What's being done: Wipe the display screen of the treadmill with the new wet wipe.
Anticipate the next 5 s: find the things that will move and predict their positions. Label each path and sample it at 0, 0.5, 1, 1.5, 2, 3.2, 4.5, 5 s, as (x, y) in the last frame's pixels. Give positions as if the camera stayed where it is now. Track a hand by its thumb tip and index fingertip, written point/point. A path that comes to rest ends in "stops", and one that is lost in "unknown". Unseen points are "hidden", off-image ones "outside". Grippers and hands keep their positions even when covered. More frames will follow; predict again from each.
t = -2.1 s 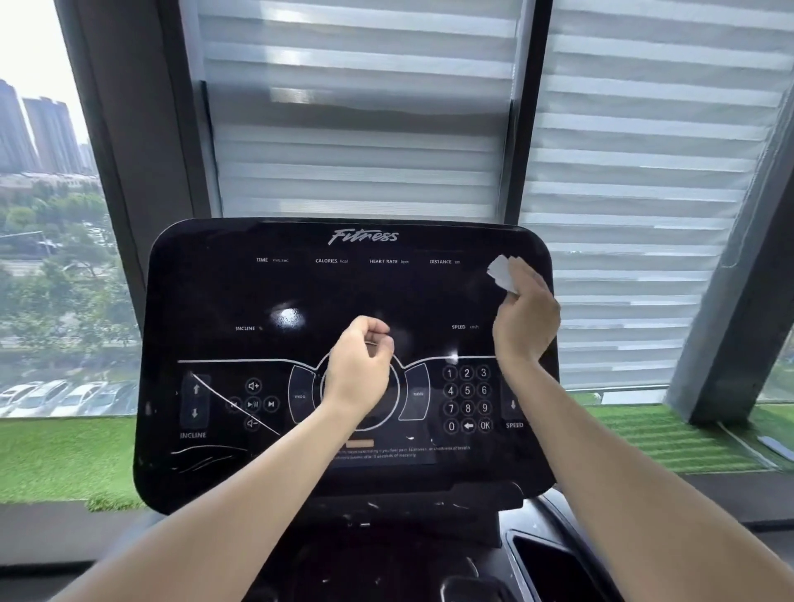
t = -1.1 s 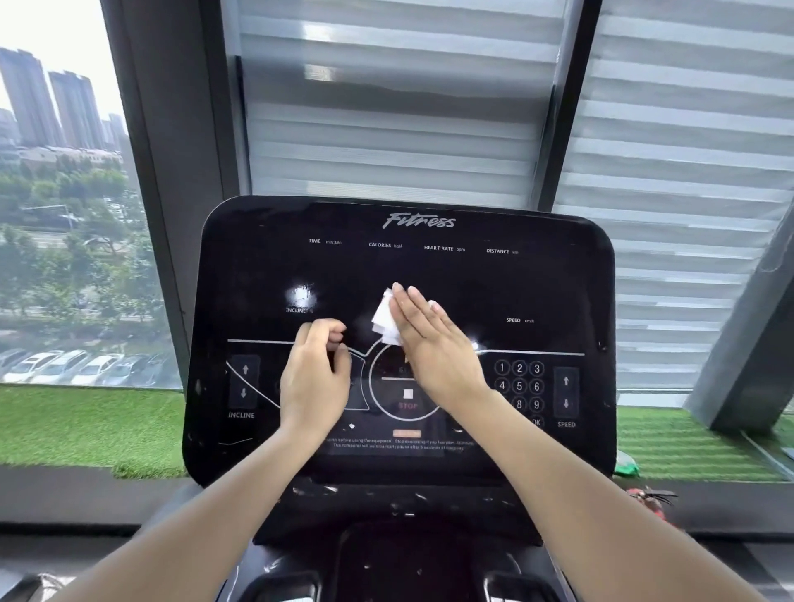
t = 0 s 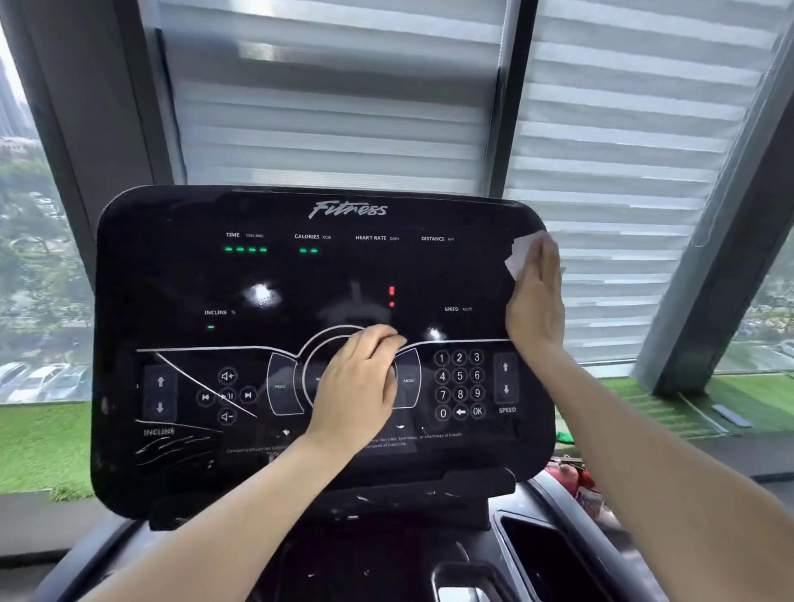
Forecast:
white wet wipe: (526, 256) (525, 284) (524, 264) (445, 257) (255, 285) (136, 322) (127, 456) (111, 481)
left hand: (384, 373)/(400, 343) (408, 378)/(425, 348) (405, 373)/(423, 340) (355, 368)/(370, 335) (212, 365)/(220, 330) (81, 413)/(93, 368) (89, 479)/(96, 430) (82, 496)/(96, 454)
right hand: (535, 294)/(547, 236) (535, 314)/(542, 259) (535, 300)/(545, 241) (462, 293)/(449, 228) (280, 317)/(247, 259) (142, 349)/(95, 315) (175, 484)/(101, 450) (124, 486)/(119, 482)

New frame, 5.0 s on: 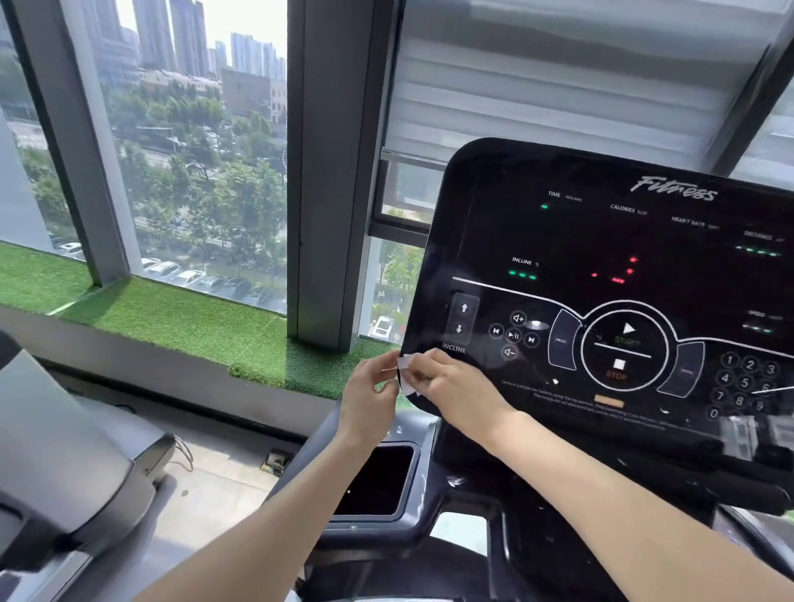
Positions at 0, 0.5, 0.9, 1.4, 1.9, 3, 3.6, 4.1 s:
white wet wipe: (408, 375) (409, 373) (419, 383) (440, 332) (453, 296) (487, 372) (505, 287) (582, 293)
left hand: (389, 378)/(397, 350) (387, 378)/(396, 354) (391, 373)/(398, 351) (390, 356)/(402, 329) (392, 352)/(405, 324) (426, 344)/(446, 314) (483, 391)/(491, 376) (491, 404)/(496, 401)
right hand: (419, 381)/(411, 377) (424, 371)/(421, 382) (445, 392)/(429, 396) (459, 335)/(447, 350) (458, 305)/(452, 315) (514, 381)/(492, 398) (525, 306)/(506, 286) (580, 316)/(577, 288)

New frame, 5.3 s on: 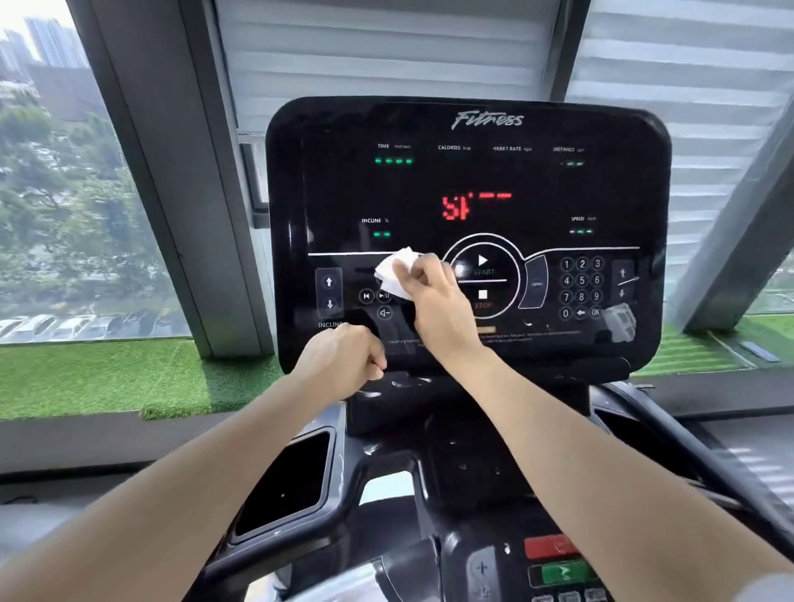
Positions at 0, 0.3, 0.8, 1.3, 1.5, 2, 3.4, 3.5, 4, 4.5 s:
white wet wipe: (397, 272) (562, 238) (605, 240) (592, 219) (620, 215) (672, 211) (644, 250) (646, 272) (646, 268) (636, 320)
left hand: (379, 366)/(385, 364) (437, 360)/(443, 345) (507, 363)/(507, 358) (554, 360)/(549, 348) (581, 356)/(576, 347) (564, 363)/(564, 353) (567, 364)/(564, 352) (566, 365)/(566, 350) (566, 367)/(567, 354) (562, 362)/(566, 351)
right hand: (417, 296)/(397, 260) (543, 244)/(545, 254) (596, 255)/(590, 247) (594, 233)/(590, 231) (625, 224)/(616, 227) (668, 211)/(669, 224) (652, 261)/(637, 247) (666, 285)/(631, 268) (661, 279)/(646, 250) (643, 328)/(629, 313)

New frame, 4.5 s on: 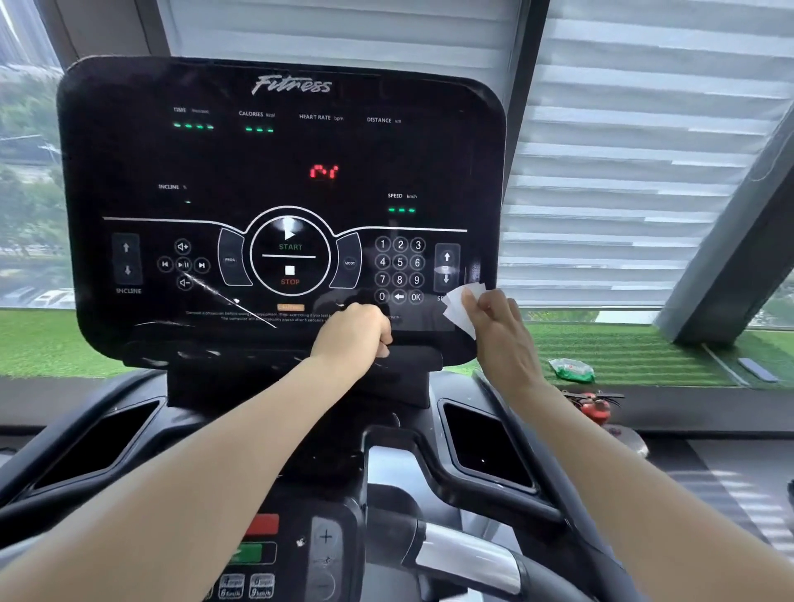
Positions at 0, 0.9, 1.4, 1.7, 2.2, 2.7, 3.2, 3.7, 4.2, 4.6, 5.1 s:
white wet wipe: (463, 308) (407, 290) (391, 285) (382, 263) (417, 264) (391, 246) (359, 225) (350, 220) (298, 233) (228, 311) (229, 298)
left hand: (375, 347)/(387, 336) (336, 350)/(347, 340) (330, 348)/(343, 338) (297, 346)/(303, 340) (296, 344)/(303, 338) (297, 343)/(304, 336) (232, 334)/(237, 339) (193, 344)/(201, 337) (195, 344)/(202, 335) (182, 345)/(190, 333) (184, 343)/(194, 331)
right hand: (466, 317)/(459, 301) (423, 307)/(410, 274) (410, 305)/(398, 266) (389, 298)/(389, 249) (418, 293)/(419, 252) (389, 276)/(394, 233) (343, 231)/(355, 239) (346, 247)/(344, 224) (314, 256)/(307, 219) (241, 318)/(233, 301) (250, 305)/(234, 294)

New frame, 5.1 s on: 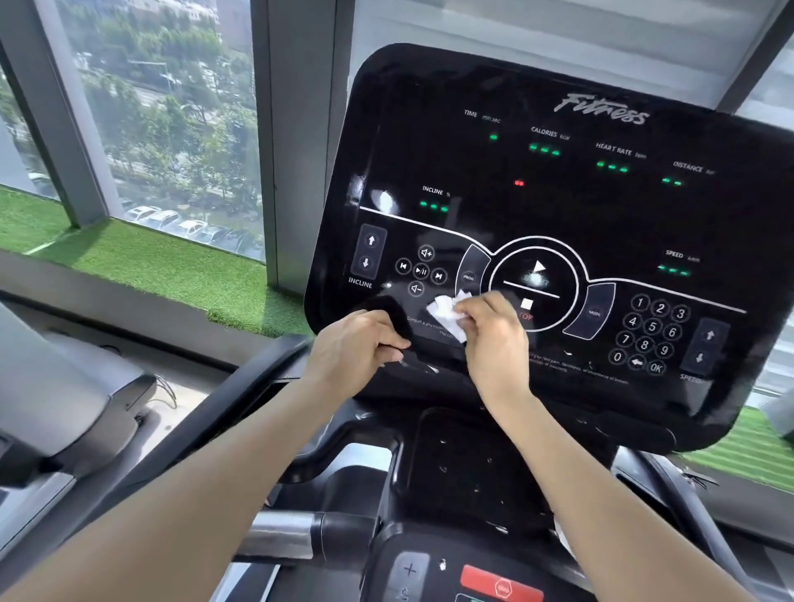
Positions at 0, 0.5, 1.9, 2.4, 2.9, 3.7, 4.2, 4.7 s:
white wet wipe: (449, 314) (443, 286) (434, 214) (376, 209) (358, 325) (546, 387) (511, 374) (622, 403)
left hand: (403, 351)/(411, 340) (403, 351)/(412, 341) (369, 338)/(387, 328) (312, 323)/(317, 301) (324, 317)/(332, 300) (478, 383)/(475, 370) (476, 380)/(476, 364) (551, 408)/(556, 387)
right hand: (468, 326)/(457, 312) (462, 297)/(451, 280) (446, 223)/(441, 210) (394, 223)/(384, 207) (377, 331)/(373, 332) (596, 408)/(564, 406) (547, 393)/(528, 395) (661, 411)/(637, 423)

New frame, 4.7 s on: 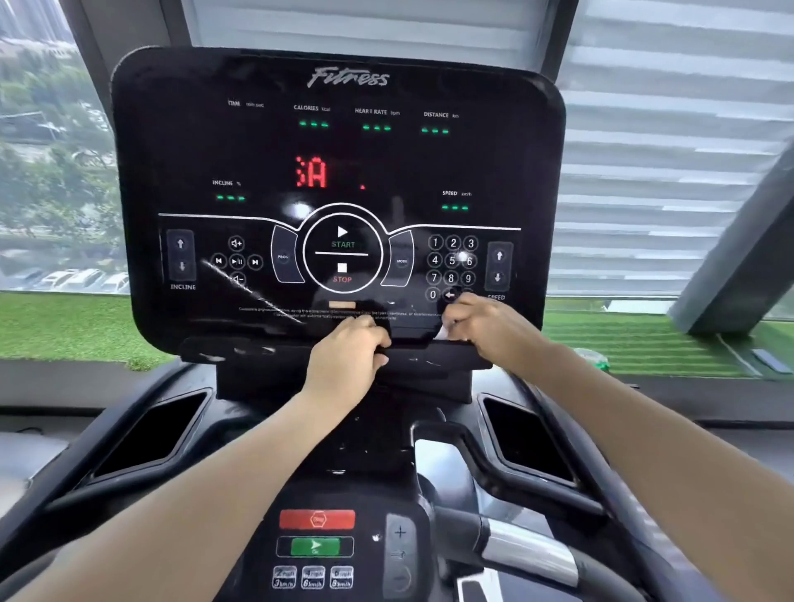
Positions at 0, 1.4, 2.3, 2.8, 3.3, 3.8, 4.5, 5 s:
white wet wipe: (444, 333) (399, 315) (388, 313) (459, 322) (419, 333) (507, 352) (500, 323) (467, 327)
left hand: (385, 354)/(390, 335) (384, 344)/(392, 332) (384, 345)/(390, 331) (377, 345)/(388, 334) (379, 349)/(387, 335) (436, 354)/(438, 329) (429, 347)/(435, 338) (430, 350)/(435, 335)
right hand: (471, 330)/(462, 346) (420, 311)/(409, 312) (405, 305)/(393, 313) (472, 318)/(464, 327) (451, 330)/(420, 334) (525, 334)/(507, 345) (519, 339)/(510, 332) (487, 344)/(483, 337)

